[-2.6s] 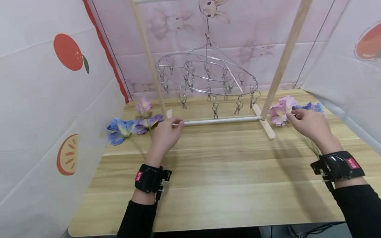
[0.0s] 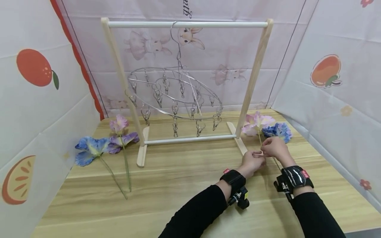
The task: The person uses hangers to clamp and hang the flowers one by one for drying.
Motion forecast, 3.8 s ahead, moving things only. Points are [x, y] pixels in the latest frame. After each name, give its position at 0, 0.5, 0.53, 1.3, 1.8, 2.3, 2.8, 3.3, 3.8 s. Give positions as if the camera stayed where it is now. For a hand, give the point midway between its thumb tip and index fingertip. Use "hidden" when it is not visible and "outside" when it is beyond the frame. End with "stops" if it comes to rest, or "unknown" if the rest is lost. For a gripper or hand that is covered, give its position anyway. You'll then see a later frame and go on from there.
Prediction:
pink artificial flower: [257, 124] [260, 120] [260, 120] [258, 123] [250, 131] [226, 148] [186, 171] [164, 178] [164, 174]
left hand: [261, 156] [260, 154] [260, 154] [250, 166] [237, 172] [209, 168] [177, 151] [169, 148] [166, 148]
right hand: [259, 148] [258, 145] [258, 145] [256, 138] [244, 149] [224, 157] [193, 160] [173, 159] [176, 146]

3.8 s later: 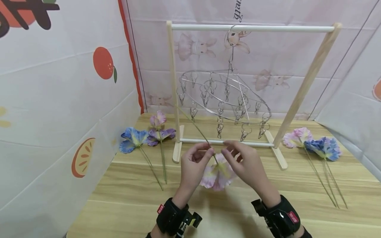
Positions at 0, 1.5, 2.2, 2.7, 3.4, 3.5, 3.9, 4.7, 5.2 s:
pink artificial flower: [218, 173] [216, 166] [208, 157] [225, 157] stops
pink artificial flower: [158, 120] [158, 120] [158, 120] [158, 120] [158, 120] [158, 120] [158, 120] [145, 112] [145, 111]
left hand: [210, 148] [206, 133] [194, 135] [165, 144] [157, 153] [155, 156] [157, 157] [157, 144] [161, 146]
right hand: [219, 148] [206, 131] [209, 138] [175, 147] [163, 153] unknown

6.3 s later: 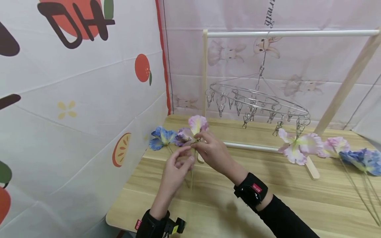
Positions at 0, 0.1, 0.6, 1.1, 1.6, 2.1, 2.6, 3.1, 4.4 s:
pink artificial flower: [196, 128] [203, 130] [208, 160] [235, 177] [245, 183] [253, 175] [252, 170] [236, 171] [247, 151]
left hand: [190, 153] [189, 150] [196, 140] [218, 142] [233, 141] [237, 130] [233, 122] [234, 120] [255, 154]
right hand: [190, 147] [190, 148] [202, 149] [238, 148] [260, 122] [247, 127] [243, 125] [237, 128] [270, 153]

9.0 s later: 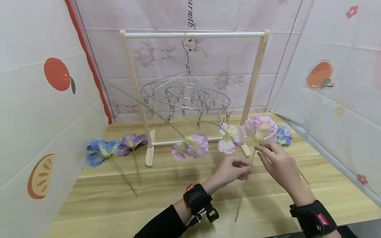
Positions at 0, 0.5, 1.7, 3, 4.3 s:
pink artificial flower: [261, 128] [264, 144] [229, 181] [220, 187] [214, 187]
left hand: [249, 167] [242, 171] [218, 149] [202, 151] [187, 153]
right hand: [254, 152] [251, 161] [223, 163] [228, 107] [215, 126]

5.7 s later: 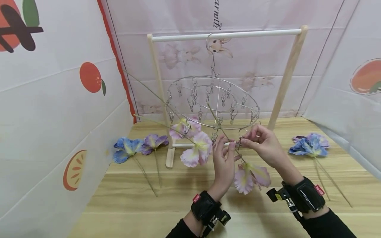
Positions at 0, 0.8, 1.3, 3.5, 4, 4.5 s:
pink artificial flower: [251, 177] [251, 172] [250, 132] stops
blue artificial flower: [309, 146] [309, 146] [309, 146] [308, 146] [307, 145] [300, 149]
left hand: [232, 142] [235, 138] [237, 143] [302, 175] [301, 175] [305, 182]
right hand: [245, 140] [242, 139] [259, 135] [314, 179] [306, 174] [313, 170]

